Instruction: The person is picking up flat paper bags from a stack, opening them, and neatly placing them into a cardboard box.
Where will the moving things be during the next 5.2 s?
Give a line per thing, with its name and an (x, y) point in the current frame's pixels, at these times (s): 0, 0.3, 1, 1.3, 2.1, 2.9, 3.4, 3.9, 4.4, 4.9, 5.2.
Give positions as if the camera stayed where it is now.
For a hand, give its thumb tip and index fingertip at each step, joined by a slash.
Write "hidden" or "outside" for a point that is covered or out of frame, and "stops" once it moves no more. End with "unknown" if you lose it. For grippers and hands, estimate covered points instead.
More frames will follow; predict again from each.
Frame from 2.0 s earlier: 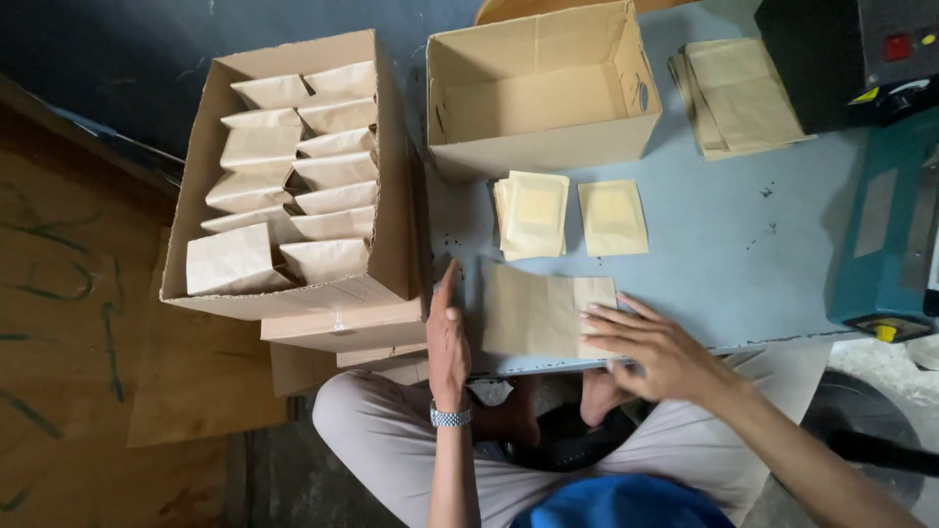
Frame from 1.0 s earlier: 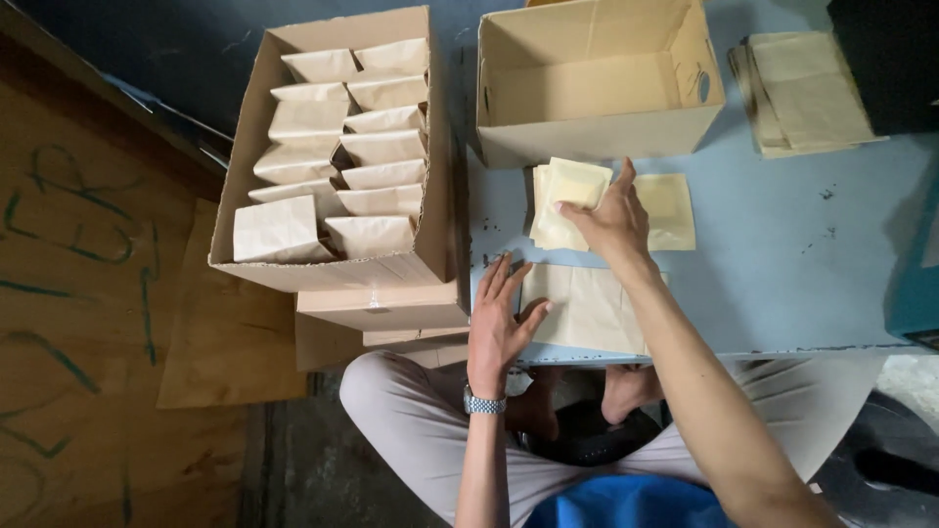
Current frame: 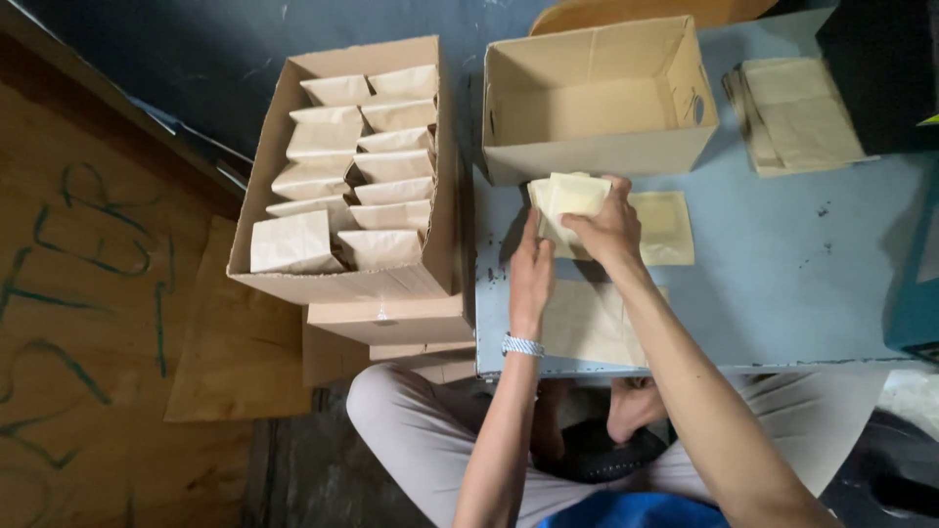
brown paper bag: (590, 323) (590, 323) (590, 323) (590, 323) (590, 323) (590, 323) (590, 323) (590, 323) (581, 317) (607, 281) (618, 281)
stack of yellow sachets: (577, 208) (612, 211) (670, 256) (547, 245) (549, 234) (549, 239) (550, 239) (572, 226) (766, 260) (767, 273) (767, 273)
left hand: (544, 244)/(532, 211) (546, 245)/(523, 217) (588, 260)/(597, 244) (529, 223)/(569, 238) (522, 203)/(564, 214) (522, 208)/(561, 223) (524, 207)/(559, 221) (553, 213)/(572, 221) (645, 395)/(648, 310) (575, 294)/(571, 291) (577, 293)/(547, 290)
right hand: (565, 214)/(606, 182) (586, 207)/(614, 181) (674, 270)/(703, 227) (552, 280)/(564, 231) (563, 246)/(562, 218) (560, 252)/(562, 224) (558, 256)/(561, 223) (573, 249)/(584, 231) (778, 255)/(800, 233) (704, 283)/(693, 247) (686, 273)/(678, 252)

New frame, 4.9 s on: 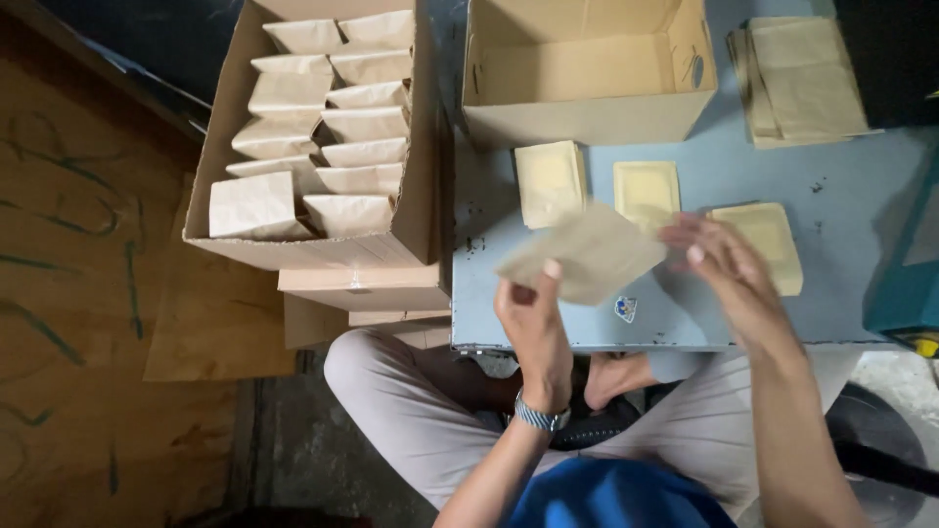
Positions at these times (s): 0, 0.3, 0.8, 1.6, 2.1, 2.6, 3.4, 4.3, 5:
brown paper bag: (584, 255) (598, 254) (579, 271) (607, 232) (629, 235) (650, 252) (529, 192) (514, 193) (522, 193)
stack of yellow sachets: (760, 246) (760, 246) (760, 246) (760, 246) (760, 246) (760, 246) (760, 246) (730, 231) (693, 226)
left hand: (553, 266)/(550, 262) (556, 264)/(525, 260) (545, 274)/(487, 233) (547, 245)/(529, 243) (545, 222)/(528, 213) (570, 226)/(552, 217) (477, 177)/(482, 171) (453, 186)/(476, 163) (449, 184)/(484, 167)
right hand: (690, 255)/(681, 217) (672, 244)/(665, 221) (642, 248)/(668, 221) (673, 252)/(661, 235) (743, 271)/(706, 257) (640, 259)/(616, 232) (620, 267)/(600, 250) (720, 242)/(766, 233) (693, 241)/(712, 226)

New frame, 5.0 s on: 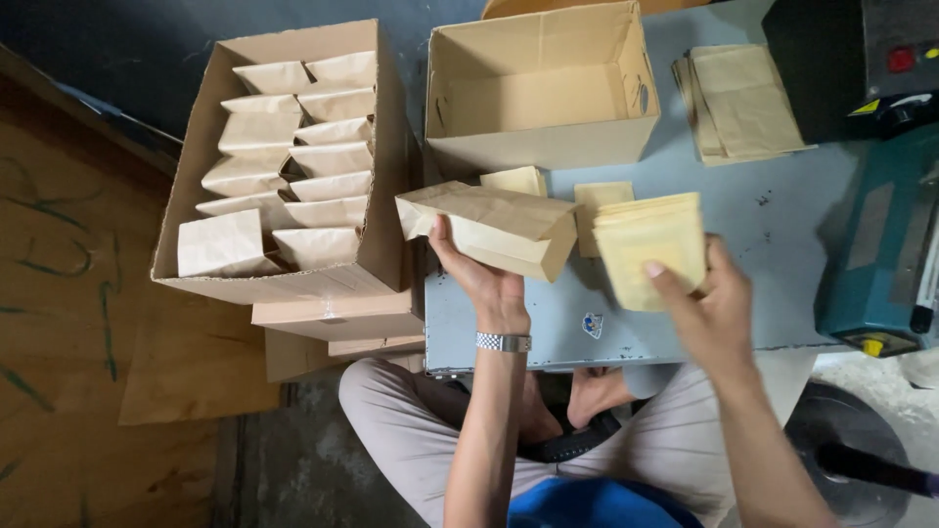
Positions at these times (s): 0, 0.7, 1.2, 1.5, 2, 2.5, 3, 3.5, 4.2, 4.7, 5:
brown paper bag: (489, 229) (520, 230) (529, 233) (547, 234) (557, 276) (531, 296) (544, 293) (519, 256) (512, 254) (520, 272) (515, 275)
stack of yellow sachets: (651, 251) (608, 266) (568, 310) hidden hidden hidden hidden hidden hidden hidden hidden
left hand: (422, 219)/(456, 201) (477, 205)/(506, 199) (475, 207)/(510, 202) (480, 215)/(520, 209) (516, 281)/(567, 254) (486, 359)/(497, 371) (513, 340)/(502, 329) (467, 277)/(466, 279) (481, 278)/(452, 270) (480, 270)/(479, 267) (467, 265)/(468, 258)
right hand: (652, 265)/(669, 249) (583, 274)/(599, 243) (586, 338)/(560, 291) (602, 321)/(586, 313) (601, 333)/(582, 305) (566, 276)/(546, 258) (593, 302)/(593, 269) (553, 258)/(571, 257) (539, 259)/(558, 232) (541, 250)/(543, 249) (563, 253)/(547, 260)

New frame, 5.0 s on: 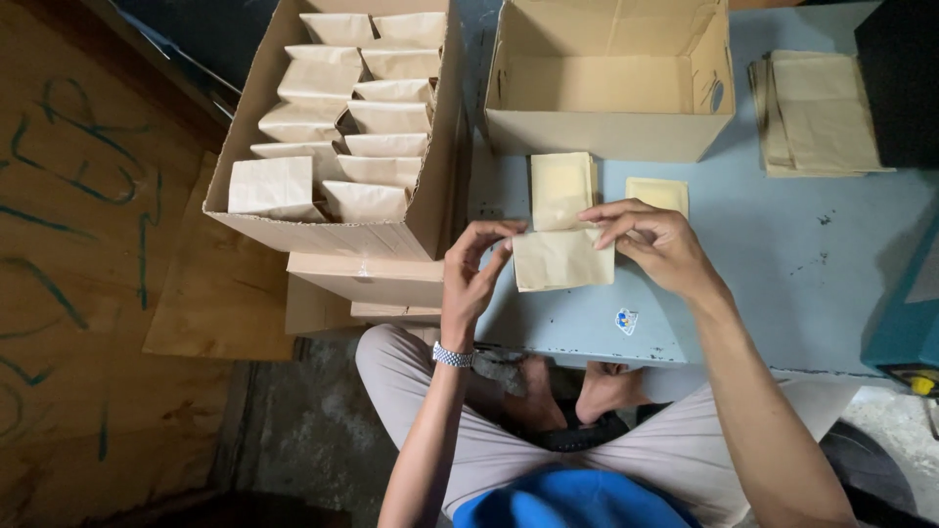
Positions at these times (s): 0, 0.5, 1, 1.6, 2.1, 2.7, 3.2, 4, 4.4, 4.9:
brown paper bag: (563, 258) (554, 259) (555, 257) (578, 278) (577, 280) (581, 262) (262, 131) (268, 183) (285, 189) (283, 169)
filled folded paper bag: (271, 188) (271, 188) (271, 188) (271, 188) (271, 188) (271, 188) (289, 221) (286, 222) (290, 222) (300, 210)
left hand: (516, 242)/(519, 235) (501, 240)/(521, 239) (538, 274)/(522, 258) (546, 266)/(545, 240) (540, 278)/(535, 256) (267, 197)/(260, 168) (264, 213)/(275, 229) (271, 221)/(273, 218) (276, 218)/(284, 213) (291, 212)/(297, 201)
right hand: (615, 243)/(597, 248) (617, 253)/(597, 264) (573, 257)/(578, 250) (590, 263)/(587, 250) (596, 277)/(593, 249) (612, 249)/(611, 243) (301, 102)/(304, 102) (303, 194)/(287, 173) (308, 194)/(308, 183) (304, 166)/(308, 158)

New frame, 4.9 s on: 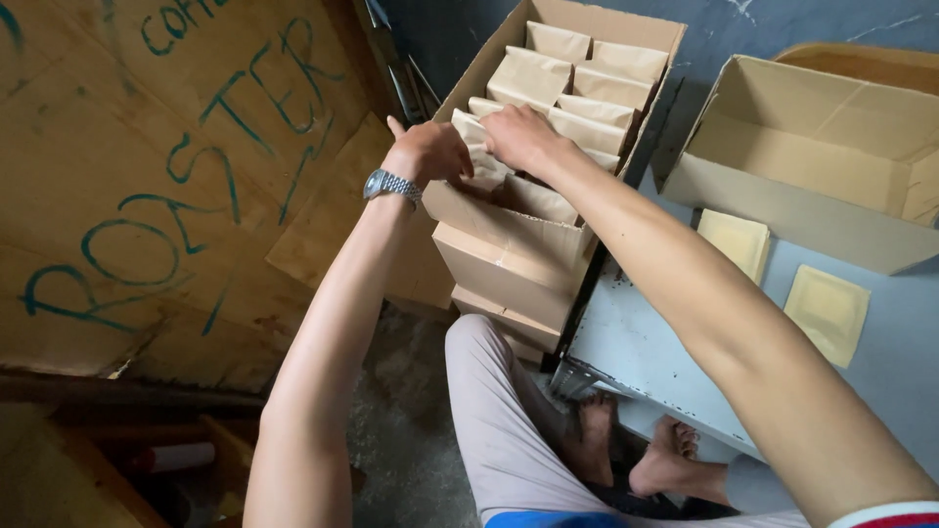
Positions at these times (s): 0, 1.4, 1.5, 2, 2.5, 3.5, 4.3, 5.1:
brown paper bag: outside outside outside outside outside outside outside (732, 338)
left hand: (464, 178)/(472, 171) (458, 161)/(447, 157) (456, 153)/(448, 155) (454, 148)/(458, 142) (391, 129)/(405, 98) (653, 318)/(653, 294) (658, 315)/(659, 295) (668, 323)/(656, 298)
right hand: (488, 144)/(491, 138) (504, 144)/(500, 136) (500, 150)/(504, 144) (496, 126)/(492, 124) (562, 73)/(552, 65) outside outside (751, 384)/(740, 370)

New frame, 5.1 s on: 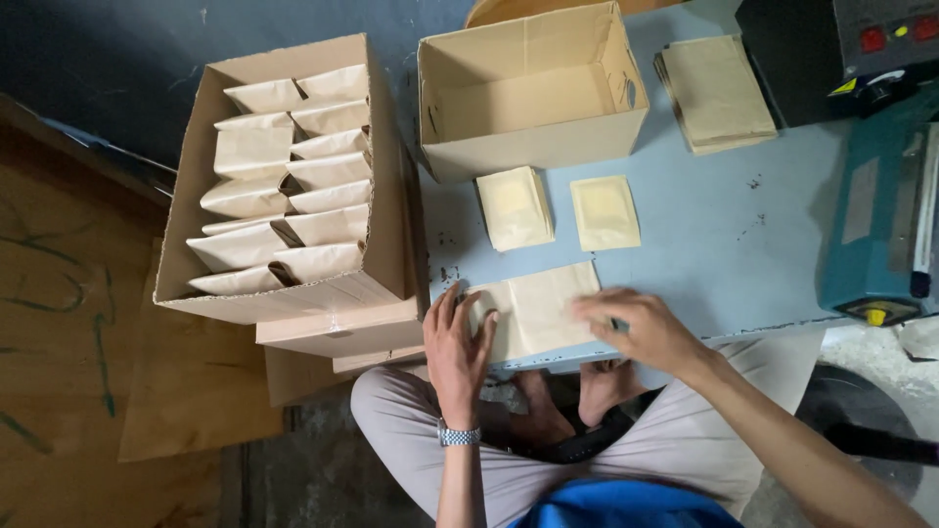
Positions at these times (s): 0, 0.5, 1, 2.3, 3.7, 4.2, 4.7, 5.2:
stack of yellow sachets: (515, 208) (505, 205) (506, 196) (475, 259) (484, 253) (490, 260) (506, 256) (626, 216)
yellow sachet: (605, 213) (605, 213) (605, 213) (605, 213) (605, 213) (609, 217) (539, 223) hidden
brown paper bag: (536, 311) (564, 314) stops
left hand: (498, 315)/(479, 297) (490, 313)/(478, 296) (488, 313)/(477, 296) (416, 226)/(467, 241) (432, 237)/(460, 235) (439, 247)/(485, 262) (451, 247)/(489, 241) (563, 251)/(523, 234)
right hand: (588, 322)/(575, 315) (492, 215)/(543, 180) (505, 204)/(524, 180) (462, 301)/(481, 251) (537, 259)/(534, 247) (604, 218)/(647, 202) (544, 231)/(548, 212) (639, 231)/(651, 213)

